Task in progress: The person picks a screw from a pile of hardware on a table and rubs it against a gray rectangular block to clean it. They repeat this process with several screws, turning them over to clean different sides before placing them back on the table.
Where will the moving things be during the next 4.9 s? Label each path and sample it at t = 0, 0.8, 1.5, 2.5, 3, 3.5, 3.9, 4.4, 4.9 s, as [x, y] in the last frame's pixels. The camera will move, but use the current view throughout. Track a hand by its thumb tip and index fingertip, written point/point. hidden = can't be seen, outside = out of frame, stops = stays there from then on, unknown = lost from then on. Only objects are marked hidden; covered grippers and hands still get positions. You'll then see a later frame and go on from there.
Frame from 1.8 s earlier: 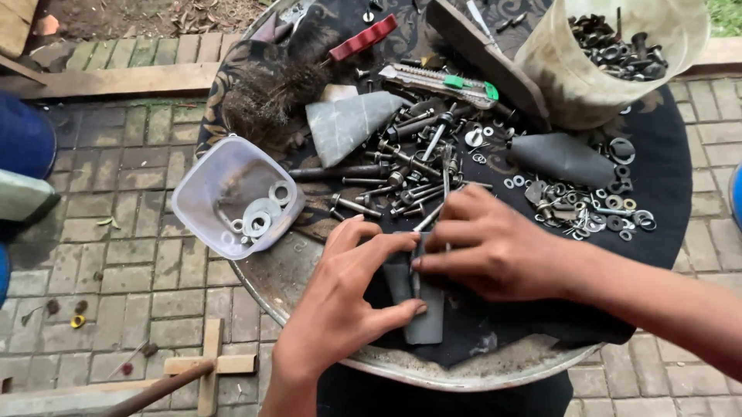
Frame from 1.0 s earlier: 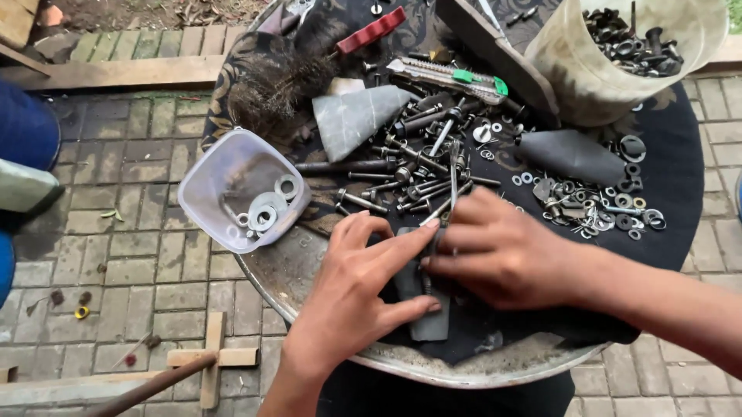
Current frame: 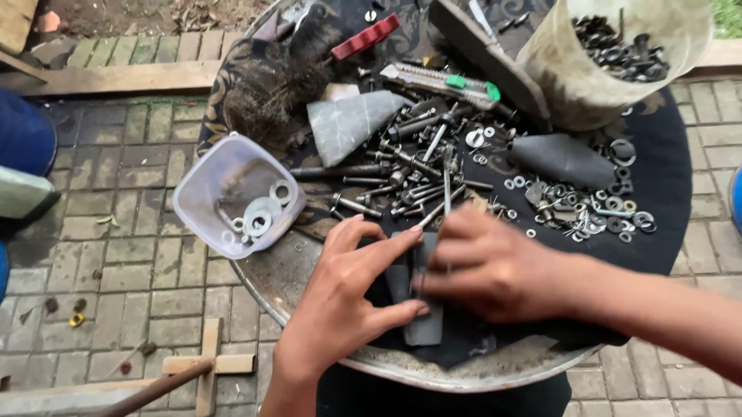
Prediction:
right hand: [442, 289]/[417, 284] [440, 287]/[420, 280] [440, 296]/[419, 291] [438, 294]/[417, 287] [451, 279]/[425, 275] [437, 293]/[420, 290] [434, 304]/[415, 297] stops

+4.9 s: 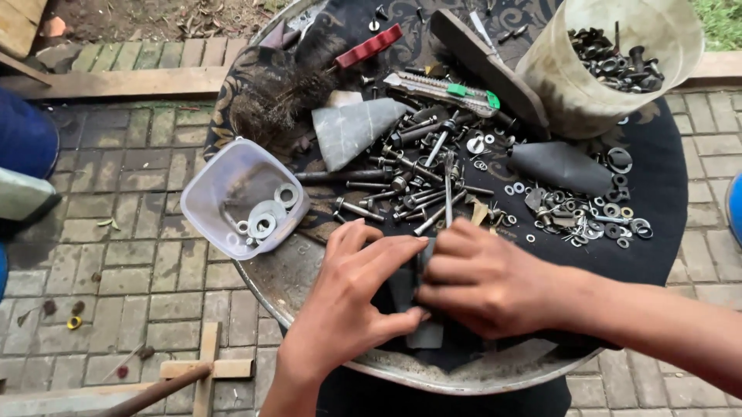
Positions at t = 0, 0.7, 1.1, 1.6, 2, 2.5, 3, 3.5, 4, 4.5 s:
small scrap of sandpaper: hidden [430, 243] [420, 282] [420, 278] [420, 276] [420, 273] [418, 272] [419, 277] stops
right hand: [433, 304]/[419, 295] [455, 248]/[436, 239] [445, 287]/[431, 284] [434, 305]/[417, 298] [437, 282]/[425, 278] [441, 279]/[424, 275] [445, 285]/[423, 276] [450, 278]/[425, 278] [442, 289]/[419, 277] [442, 299]/[417, 280]

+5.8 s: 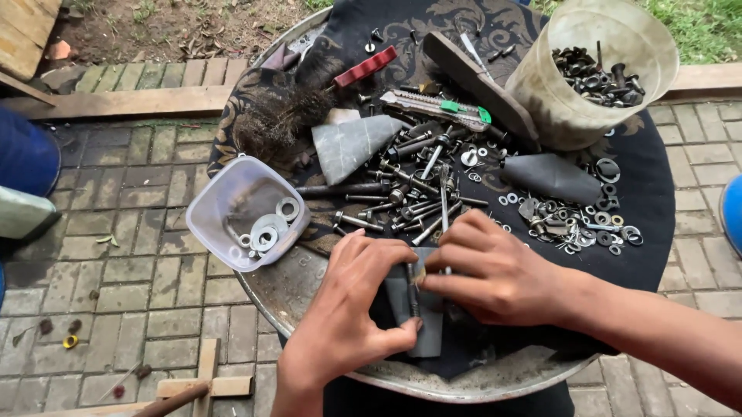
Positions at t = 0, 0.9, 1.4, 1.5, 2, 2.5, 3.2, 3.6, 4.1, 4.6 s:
small scrap of sandpaper: [419, 279] [435, 279] [438, 284] [438, 283] [431, 281] [422, 286] [414, 296] [414, 298] [419, 261] [416, 273]
left hand: [415, 325]/[413, 262] [420, 320]/[405, 271] [419, 323]/[406, 276] [416, 322]/[408, 273] [420, 327]/[418, 259] [416, 323]/[417, 265] [414, 323]/[414, 265] [414, 323]/[415, 267] [416, 319]/[417, 262] [420, 317]/[423, 250]
right hand: [444, 293]/[420, 280] [452, 288]/[443, 276] [458, 296]/[448, 280] [459, 295]/[447, 281] [450, 291]/[443, 280] [442, 300]/[435, 285] [433, 308]/[417, 297] [430, 306]/[416, 300] [442, 276]/[425, 261] [438, 286]/[427, 275]

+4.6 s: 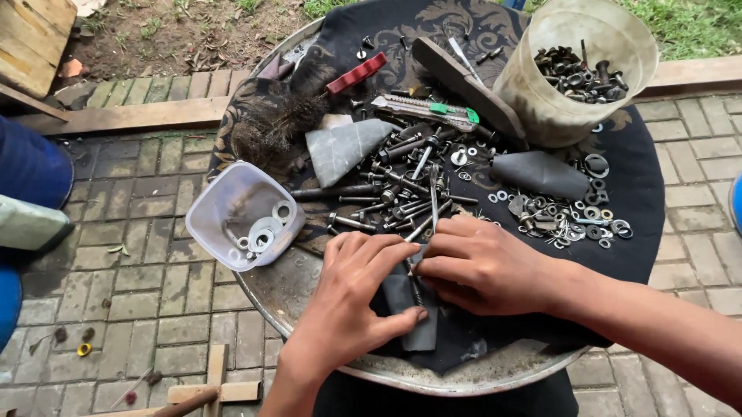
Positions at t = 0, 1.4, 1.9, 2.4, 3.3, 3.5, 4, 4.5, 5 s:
small scrap of sandpaper: [412, 271] [413, 275] [411, 275] [408, 291] [409, 285] [408, 293] stops
left hand: [417, 315]/[417, 248] [412, 316]/[409, 263] [411, 317]/[408, 262] [409, 315]/[407, 261] [411, 315]/[410, 261] [409, 314]/[410, 258] [411, 315]/[415, 253] [411, 316]/[412, 231] [415, 317]/[418, 237]
right hand: [434, 283]/[422, 272] [433, 286]/[414, 279] [431, 285]/[413, 279] [421, 294]/[408, 284] [429, 294]/[409, 283] [421, 302]/[413, 295] [435, 305]/[411, 299] [426, 304]/[413, 297] [433, 299]/[412, 295]

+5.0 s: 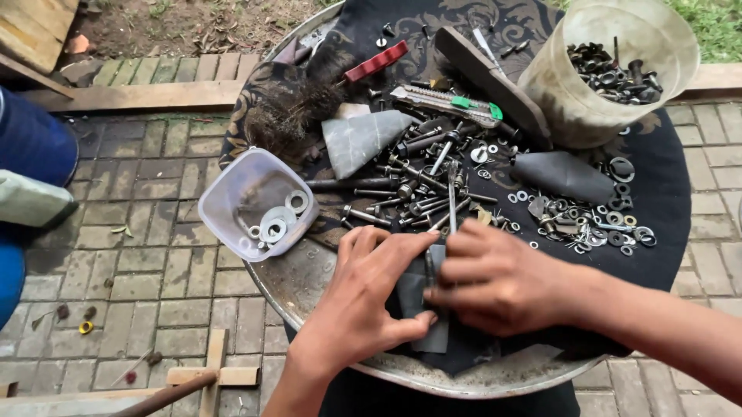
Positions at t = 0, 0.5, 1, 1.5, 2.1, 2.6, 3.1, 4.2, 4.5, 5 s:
long dark metal screw: [430, 278] [431, 287] [424, 284] [424, 284] [425, 283] [432, 285] [434, 292] [451, 293] [431, 287] [425, 281]
small scrap of sandpaper: [427, 294] [428, 279] [423, 298] [426, 297] [424, 292] [429, 283] [433, 277] [465, 233] [451, 256] [422, 306]
left hand: [427, 318]/[435, 236] [427, 316]/[437, 244] [424, 325]/[431, 246] [422, 324]/[431, 246] [426, 321]/[433, 250] [432, 318]/[434, 250] [431, 321]/[437, 254] [448, 330]/[455, 224] [426, 323]/[429, 224] [420, 320]/[422, 230]
right hand: [447, 302]/[426, 296] [458, 291]/[431, 282] [448, 308]/[424, 298] [445, 309]/[428, 300] [445, 299]/[430, 293] [447, 296]/[433, 283] [452, 293]/[438, 282] [485, 247]/[474, 233] [476, 273]/[461, 260] [443, 313]/[427, 304]

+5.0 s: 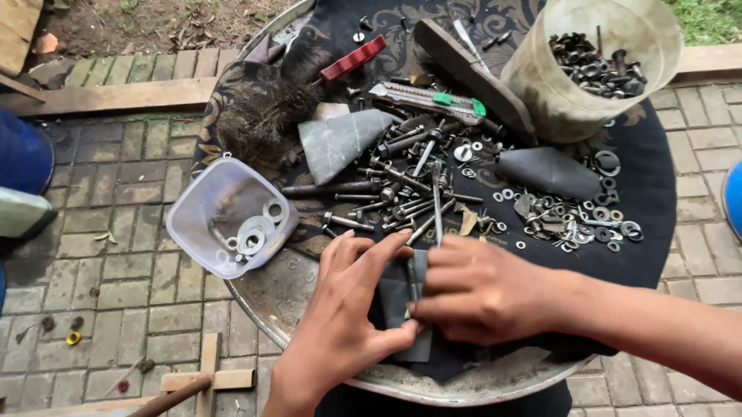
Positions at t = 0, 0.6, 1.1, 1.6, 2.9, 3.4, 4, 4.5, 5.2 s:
small scrap of sandpaper: [410, 312] [411, 283] [412, 284] [413, 284] [409, 298] [409, 296] [408, 312] [408, 311] hidden
left hand: [409, 325]/[407, 234] [414, 325]/[412, 237] [415, 324]/[413, 238] [415, 324]/[413, 238] [415, 325]/[415, 243] [415, 324]/[414, 256] stops
right hand: [432, 317]/[416, 309] [435, 289]/[415, 284] [439, 289]/[414, 280] [437, 293]/[414, 279] [432, 308]/[411, 293] [428, 304]/[411, 291] [428, 317]/[412, 309] [426, 314]/[410, 308] [451, 278]/[462, 271]

